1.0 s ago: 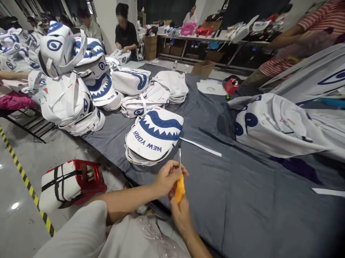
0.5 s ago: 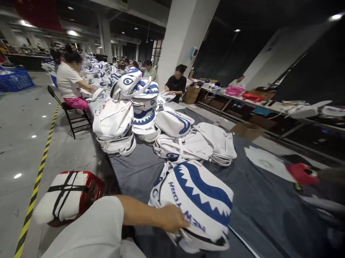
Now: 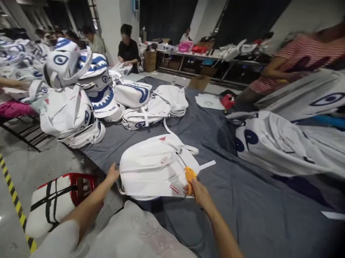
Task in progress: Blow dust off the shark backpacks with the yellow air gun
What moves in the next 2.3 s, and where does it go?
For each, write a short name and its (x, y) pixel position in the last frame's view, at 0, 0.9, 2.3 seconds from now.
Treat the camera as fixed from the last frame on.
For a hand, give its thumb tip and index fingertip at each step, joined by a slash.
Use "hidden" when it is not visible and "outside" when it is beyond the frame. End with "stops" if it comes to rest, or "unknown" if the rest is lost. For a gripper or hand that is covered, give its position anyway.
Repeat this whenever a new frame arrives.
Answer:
yellow air gun: (190, 176) (169, 147) (212, 188)
white and blue shark backpack: (159, 157) (159, 166) (158, 163)
right hand: (193, 177)/(186, 185) (160, 152)/(164, 160) (213, 191)/(219, 205)

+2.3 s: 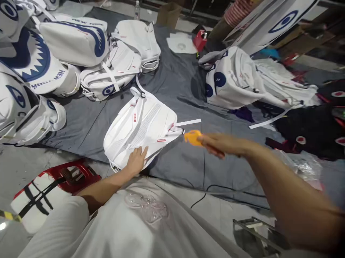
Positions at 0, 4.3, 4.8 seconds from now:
yellow air gun: (193, 138) hidden (148, 174)
white and blue shark backpack: (140, 131) (148, 134) (146, 139)
left hand: (145, 156)/(146, 147) (155, 136)/(156, 136) (151, 126)/(150, 129)

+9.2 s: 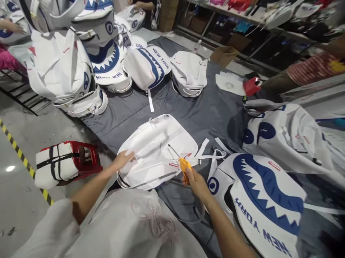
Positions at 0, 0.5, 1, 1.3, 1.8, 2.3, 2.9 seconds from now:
yellow air gun: (185, 167) (155, 147) (203, 155) (201, 168) (196, 178) (148, 180) (163, 183)
white and blue shark backpack: (156, 150) (155, 148) (155, 145) (158, 145) (161, 145) (163, 143) (166, 140)
left hand: (134, 154)/(136, 156) (130, 143)/(134, 153) (151, 176)/(154, 163) (149, 149)/(151, 152) (146, 152)/(145, 147) (135, 141)/(135, 149) (136, 137)/(142, 147)
right hand: (187, 164)/(182, 168) (157, 145)/(160, 152) (198, 160)/(201, 170) (206, 166)/(206, 175) (195, 179)/(194, 180) (149, 186)/(150, 188) (160, 188)/(163, 192)

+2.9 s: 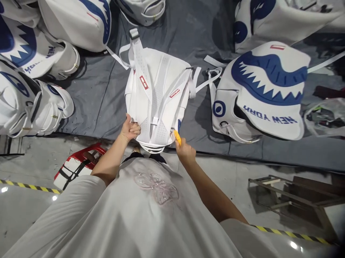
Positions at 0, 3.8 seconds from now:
yellow air gun: (177, 138) (190, 126)
white and blue shark backpack: (157, 97) (131, 82)
left hand: (126, 114)/(138, 120) (135, 71)/(132, 87)
right hand: (177, 144)/(182, 144) (183, 128)/(190, 131)

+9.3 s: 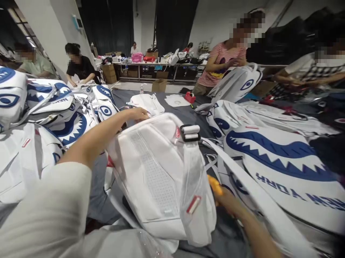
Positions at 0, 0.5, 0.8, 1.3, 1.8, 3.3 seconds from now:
yellow air gun: hidden (170, 232) (162, 207) (150, 170) (165, 151) (144, 218)
white and blue shark backpack: (162, 176) (149, 170) (148, 171) (143, 173) (135, 169) (144, 168)
left hand: (148, 114)/(146, 115) (165, 211)/(157, 189) (137, 197)/(127, 178) (115, 183)/(125, 186) (116, 182)/(110, 171) (120, 175)/(128, 178)

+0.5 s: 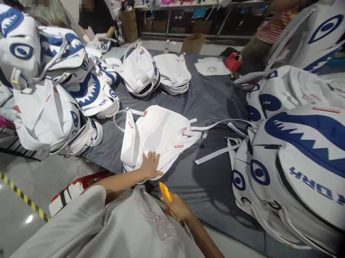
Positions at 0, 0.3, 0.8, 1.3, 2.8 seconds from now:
yellow air gun: (165, 193) (162, 173) (157, 140) (178, 123) (145, 178)
white and blue shark backpack: (156, 141) (155, 141) (150, 142) (142, 137) (152, 138)
left hand: (165, 177)/(161, 159) (141, 161)/(134, 144) (123, 147)/(132, 151) (123, 145)/(119, 135) (128, 141)/(136, 145)

